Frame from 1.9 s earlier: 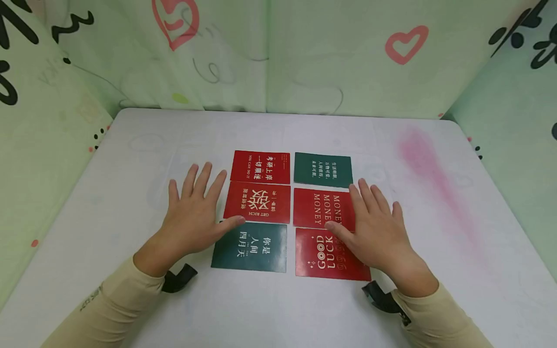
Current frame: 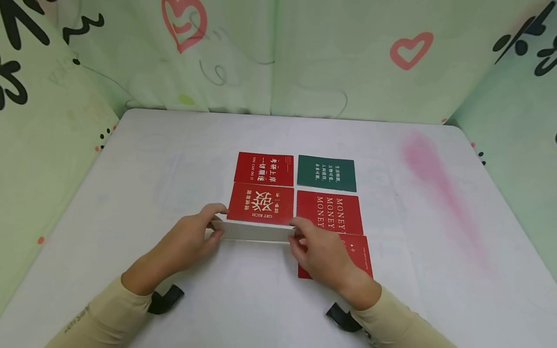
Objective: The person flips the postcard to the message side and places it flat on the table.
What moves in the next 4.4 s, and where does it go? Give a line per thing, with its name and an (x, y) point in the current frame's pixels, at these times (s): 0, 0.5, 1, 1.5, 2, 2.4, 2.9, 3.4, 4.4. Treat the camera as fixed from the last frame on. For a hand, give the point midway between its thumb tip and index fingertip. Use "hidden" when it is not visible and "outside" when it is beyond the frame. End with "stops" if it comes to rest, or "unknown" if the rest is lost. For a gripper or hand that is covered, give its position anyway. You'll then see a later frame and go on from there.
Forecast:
green postcard with large Chinese characters: (255, 232) (256, 235) (254, 248) stops
left hand: (233, 224) (234, 224) (238, 236) (238, 234) (244, 215) (248, 205) (248, 202) (242, 192) (242, 185)
right hand: (295, 235) (294, 234) (291, 244) (295, 242) (296, 222) (288, 209) (287, 209) (291, 201) (294, 190)

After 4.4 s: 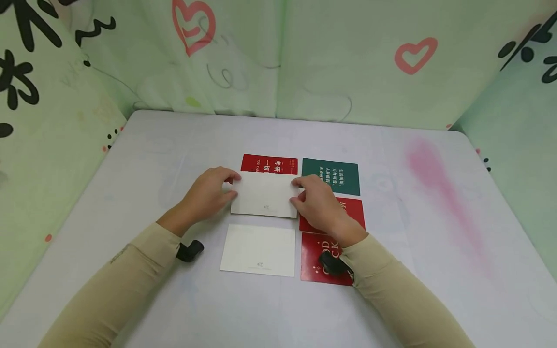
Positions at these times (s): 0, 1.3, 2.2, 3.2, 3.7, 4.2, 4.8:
red GET RICH postcard: (265, 194) (265, 206) stops
red postcard with white Chinese text: (269, 168) (269, 168) (269, 172) (269, 165) (269, 152) (270, 162) (268, 169)
left hand: (247, 186) (250, 198) (260, 172) (248, 160) (247, 150) (254, 160) (254, 168)
right hand: (298, 192) (295, 202) (293, 177) (304, 160) (306, 155) (300, 168) (299, 174)

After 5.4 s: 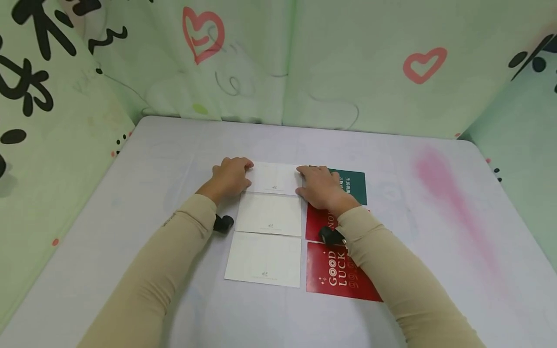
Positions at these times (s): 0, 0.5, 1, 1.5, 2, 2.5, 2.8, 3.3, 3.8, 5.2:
green postcard with small Chinese text: (338, 186) (338, 186) (337, 185) (338, 185) (341, 178) (341, 170) (342, 173) (340, 185) stops
left hand: (260, 175) (286, 178) (322, 182) (324, 185) (320, 170) (317, 162) (321, 171) (320, 183) (322, 185) (328, 227)
right hand: (304, 180) (336, 181) (356, 190) (358, 189) (371, 178) (379, 169) (372, 176) (364, 187) (363, 188) (369, 231)

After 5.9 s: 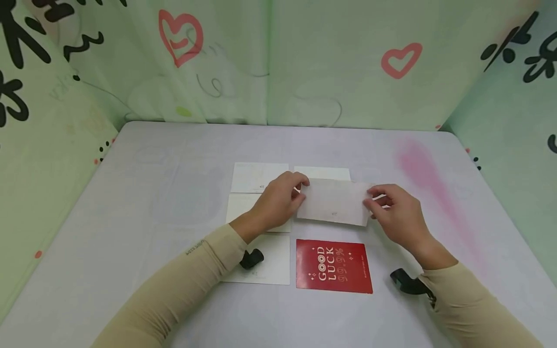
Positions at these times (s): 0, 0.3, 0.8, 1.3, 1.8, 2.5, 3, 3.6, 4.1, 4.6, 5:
red MONEY postcard: (333, 202) (333, 213) (329, 220) stops
left hand: (313, 191) (313, 203) (311, 212) (310, 217) (310, 217) (312, 213) (321, 244) (316, 270) (319, 281) (318, 246) (315, 240)
right hand: (373, 197) (366, 208) (358, 217) (358, 217) (360, 215) (362, 213) (358, 244) (360, 270) (365, 274) (378, 252) (368, 248)

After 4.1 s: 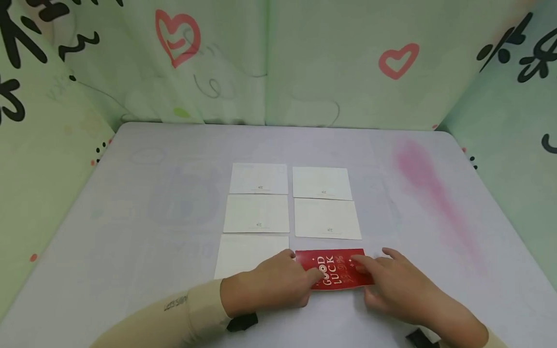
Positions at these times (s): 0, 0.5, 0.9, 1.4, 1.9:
left hand: (317, 281) (316, 246) (313, 240) stops
right hand: (364, 273) (376, 252) (366, 248) (360, 248) (361, 246)

